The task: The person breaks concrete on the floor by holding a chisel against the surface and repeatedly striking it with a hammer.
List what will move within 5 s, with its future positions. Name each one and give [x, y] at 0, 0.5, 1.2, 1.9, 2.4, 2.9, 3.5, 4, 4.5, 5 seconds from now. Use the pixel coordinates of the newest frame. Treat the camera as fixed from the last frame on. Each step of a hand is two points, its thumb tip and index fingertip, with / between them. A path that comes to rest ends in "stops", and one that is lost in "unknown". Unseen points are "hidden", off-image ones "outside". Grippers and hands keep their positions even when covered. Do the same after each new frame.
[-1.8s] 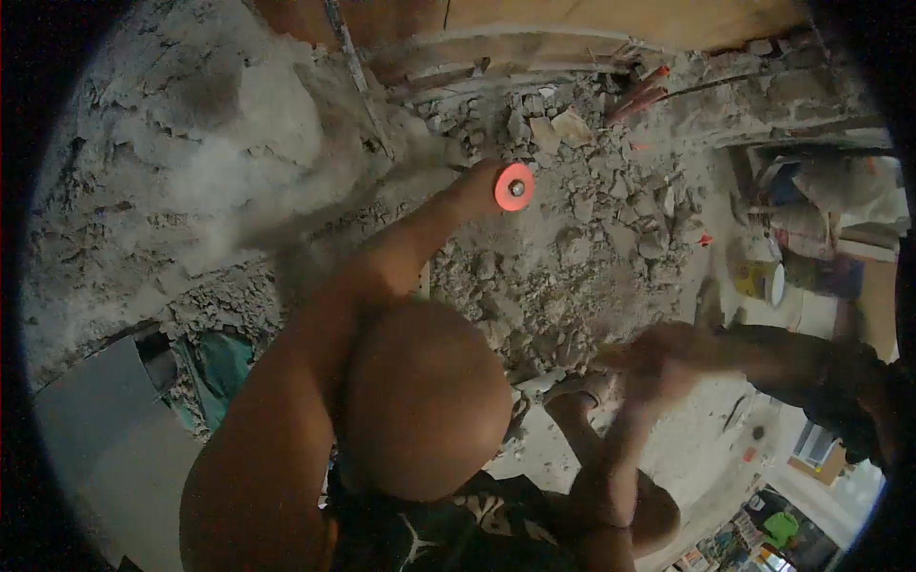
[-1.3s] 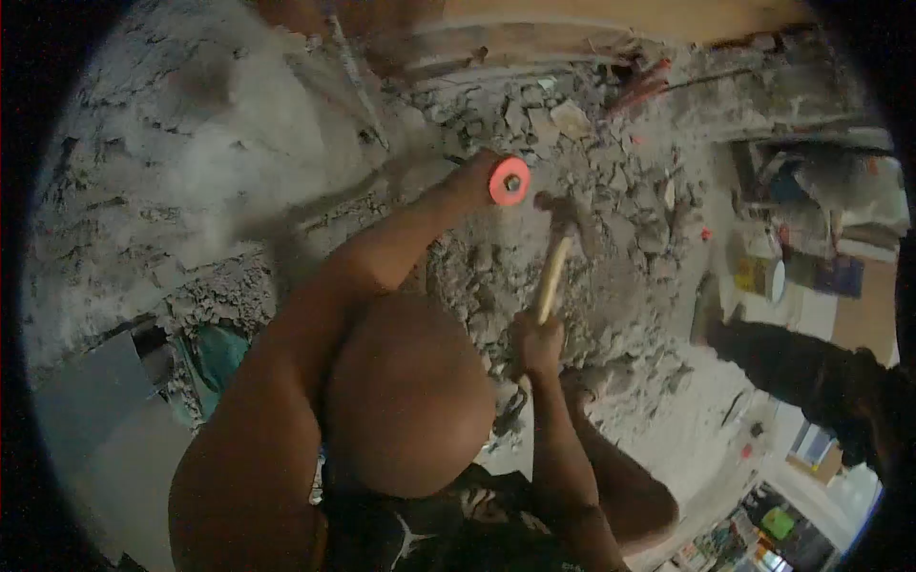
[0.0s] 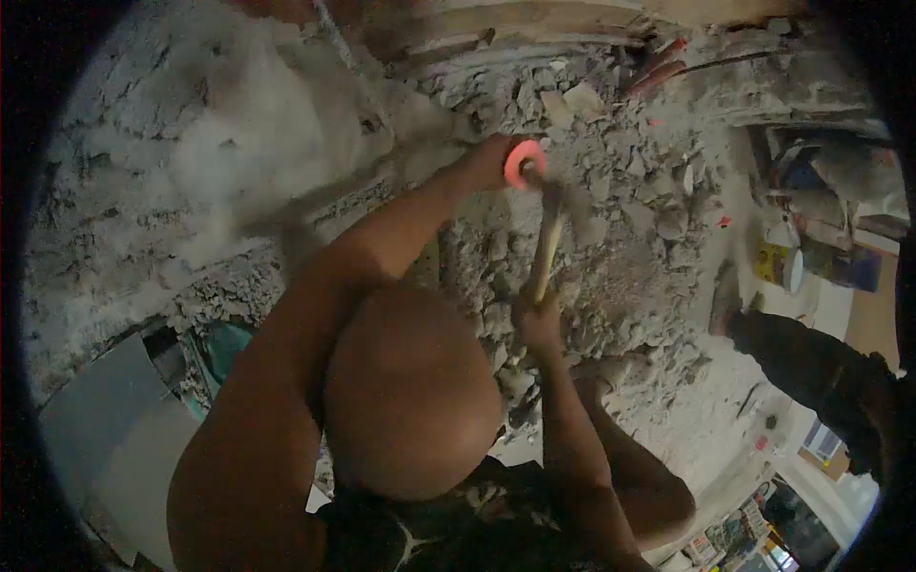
steel chisel with orange hand guard: [510, 159] [512, 161] [508, 160] [509, 163] [481, 205] [500, 191] [479, 218] [506, 138] [479, 206] [467, 216]
claw hammer with wooden handle: [547, 249] [850, 474] [840, 400] [594, 262] [569, 255] [544, 252] [553, 261] [545, 253] stops
left hand: [523, 178]/[531, 153] [532, 176]/[541, 150] [531, 178]/[541, 149] [530, 181]/[534, 153] [498, 242]/[491, 235] [521, 205]/[520, 197] [495, 243]/[488, 237] [524, 152]/[529, 135] [498, 239]/[514, 217] [486, 240]/[488, 225]
right hand: [518, 294]/[521, 302] [579, 375]/[595, 366] [654, 355]/[671, 353] [560, 302]/[564, 306] [559, 288]/[572, 279] [548, 257]/[554, 253] [565, 278]/[574, 272] [530, 273]/[536, 269] [560, 270]/[565, 267] [530, 272]/[532, 271]

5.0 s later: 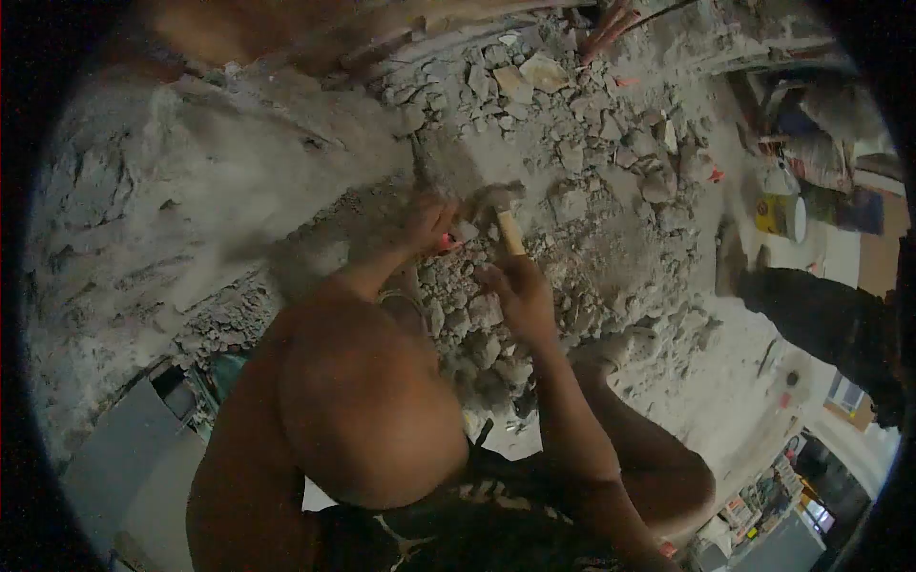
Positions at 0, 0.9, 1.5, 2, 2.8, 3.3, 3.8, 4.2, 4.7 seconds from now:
steel chisel with orange hand guard: [434, 212] [455, 185] [424, 197] [470, 145] [425, 215] [479, 205] [731, 382] [691, 177] [592, 82]
claw hammer with wooden handle: [511, 237] [526, 239] [521, 241] [525, 239] [529, 256] [524, 266] [571, 263] [665, 322] [691, 309]
left hand: [456, 234]/[458, 217] [474, 190]/[472, 190] [436, 192]/[412, 177] [479, 137]/[466, 134] [447, 206]/[450, 197] [531, 186]/[569, 157] [827, 340]/[806, 305] [749, 196]/[737, 179] [601, 71]/[600, 66]
right hand: [495, 263]/[500, 262] [519, 258]/[527, 254] [509, 271]/[519, 269] [525, 267]/[533, 264] [500, 284]/[508, 287] [524, 310]/[540, 282] [600, 273]/[600, 257] [702, 335]/[705, 321] [694, 336]/[702, 319]

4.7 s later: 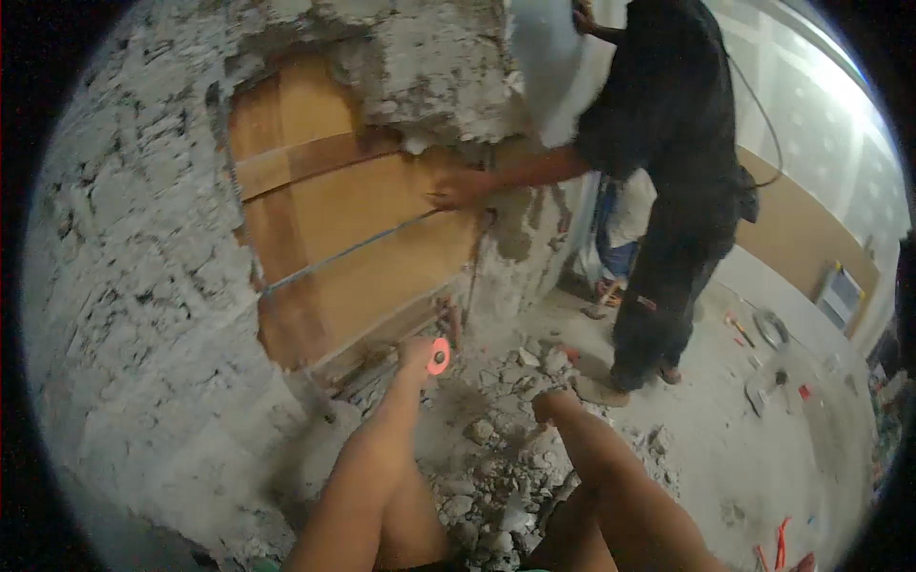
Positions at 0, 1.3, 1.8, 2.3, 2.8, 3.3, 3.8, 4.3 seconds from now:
steel chisel with orange hand guard: [429, 353] [391, 356] [388, 356] [415, 359] [427, 348] [457, 366] [465, 389] [432, 361]
claw hammer with wooden handle: [530, 410] [546, 419] [542, 417] [533, 421] [539, 417] [533, 416] [535, 420] [521, 420]
left hand: [429, 347]/[429, 346] [390, 334]/[390, 339] [386, 332]/[385, 336] [417, 343]/[422, 346] [433, 360]/[437, 342] [454, 334]/[468, 349] [478, 379]/[480, 386] [445, 362]/[435, 352]
right hand: [543, 419]/[545, 411] [566, 406]/[566, 399] [556, 402]/[560, 396] [556, 422]/[557, 411] [564, 414]/[567, 408] [552, 404]/[554, 397] [546, 404]/[546, 396] [532, 409]/[532, 400]

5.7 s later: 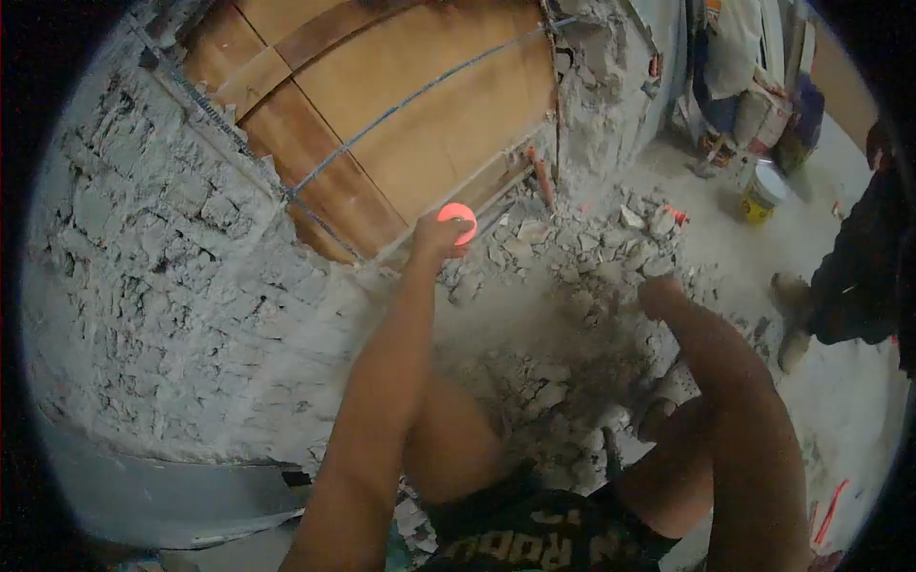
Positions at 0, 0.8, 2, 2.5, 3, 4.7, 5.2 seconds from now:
steel chisel with orange hand guard: [452, 226] [406, 162] [477, 179] [489, 246] [505, 312] [499, 293] [498, 291]
claw hammer with wooden handle: [630, 307] [653, 127] [690, 167] [659, 199] [576, 245] [560, 263] [540, 316]
left hand: [471, 220]/[459, 213] [408, 157]/[408, 145] [479, 154]/[481, 154] [500, 250]/[499, 240] [524, 313]/[520, 302] [513, 286]/[509, 280] [511, 284]/[507, 278]
right hand: [656, 312]/[656, 304] [673, 190]/[685, 180] [658, 179]/[665, 184] [631, 233]/[643, 253] [557, 270]/[563, 284] [529, 301]/[535, 300] [531, 340]/[537, 344]

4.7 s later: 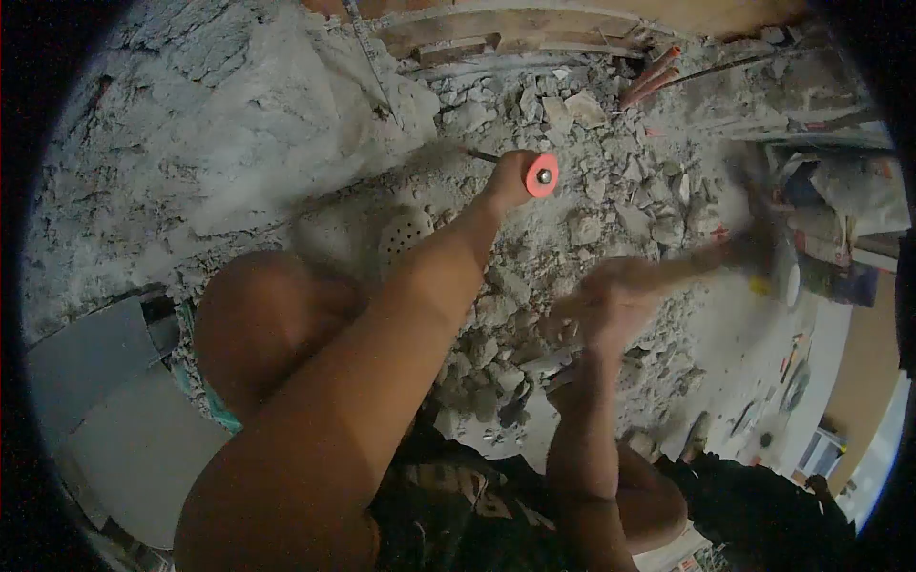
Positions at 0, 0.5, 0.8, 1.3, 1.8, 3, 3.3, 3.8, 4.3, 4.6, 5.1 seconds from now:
steel chisel with orange hand guard: [521, 167] [522, 165] [519, 143] [499, 197] [545, 165] [536, 140] [521, 191] [501, 183] [490, 156] [495, 173] [496, 183]
claw hammer with wooden handle: [684, 267] [564, 246] [752, 350] [566, 275] [620, 259] [626, 223] [582, 267] [589, 263] [518, 232] [638, 250] [548, 245]
left hand: [545, 173]/[546, 161] [545, 170]/[544, 158] [537, 144]/[535, 130] [513, 220]/[517, 209] [573, 175]/[569, 163] [556, 141]/[553, 128] [520, 211]/[527, 206] [522, 192]/[522, 170] [511, 165]/[508, 145] [517, 177]/[515, 157] [524, 194]/[522, 179]
right hand: [603, 268]/[608, 269] [534, 270]/[536, 275] [663, 266]/[661, 267] [538, 296]/[542, 309] [582, 279]/[581, 294] [613, 252]/[594, 240] [585, 285]/[563, 308] [594, 280]/[565, 309] [513, 259]/[506, 279] [594, 267]/[577, 272] [548, 273]/[523, 298]

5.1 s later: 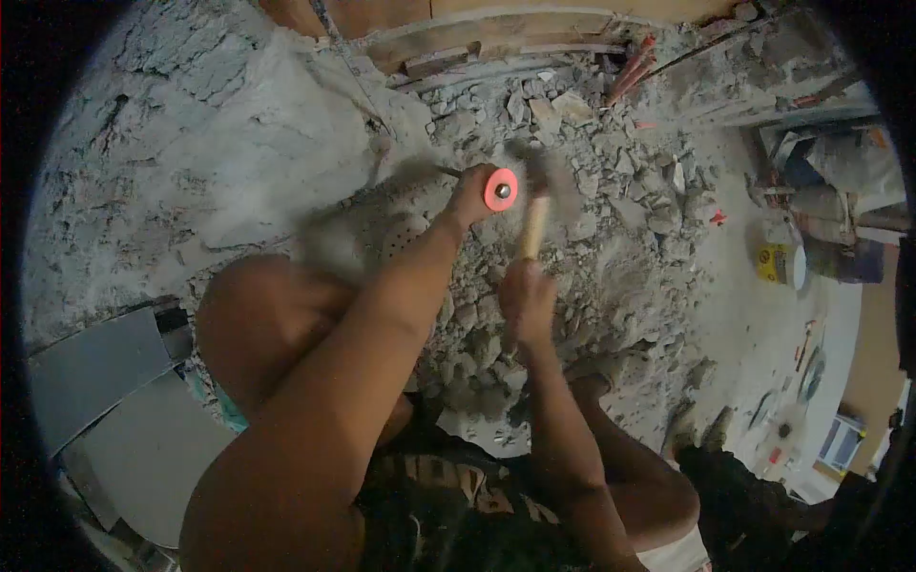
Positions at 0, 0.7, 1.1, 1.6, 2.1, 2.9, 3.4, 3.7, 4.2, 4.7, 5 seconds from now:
steel chisel with orange hand guard: [485, 183] [483, 173] [475, 170] [487, 176] [492, 194] [494, 182] [501, 199] [497, 199] [496, 209] [490, 224] [513, 203]
claw hammer with wooden handle: [532, 233] [600, 232] [578, 264] [685, 342] [670, 295] [647, 347] [713, 360] [516, 286] [597, 269] [544, 261] [530, 278]
left hand: [513, 191]/[510, 177] [502, 176]/[499, 159] [497, 172]/[492, 156] [508, 187]/[503, 164] [507, 204]/[508, 186] [507, 194]/[507, 167] [512, 208]/[514, 189] [508, 208]/[511, 188] [504, 224]/[517, 201] [501, 239]/[507, 216] [522, 214]/[528, 180]
right hand: [533, 259]/[514, 287] [589, 259]/[552, 255] [506, 292]/[512, 278] [647, 351]/[607, 303] [649, 300]/[596, 289] [571, 290]/[568, 282] [656, 299]/[646, 297] [489, 298]/[489, 305] [566, 277]/[566, 290] [529, 282]/[536, 289] [519, 306]/[521, 308]

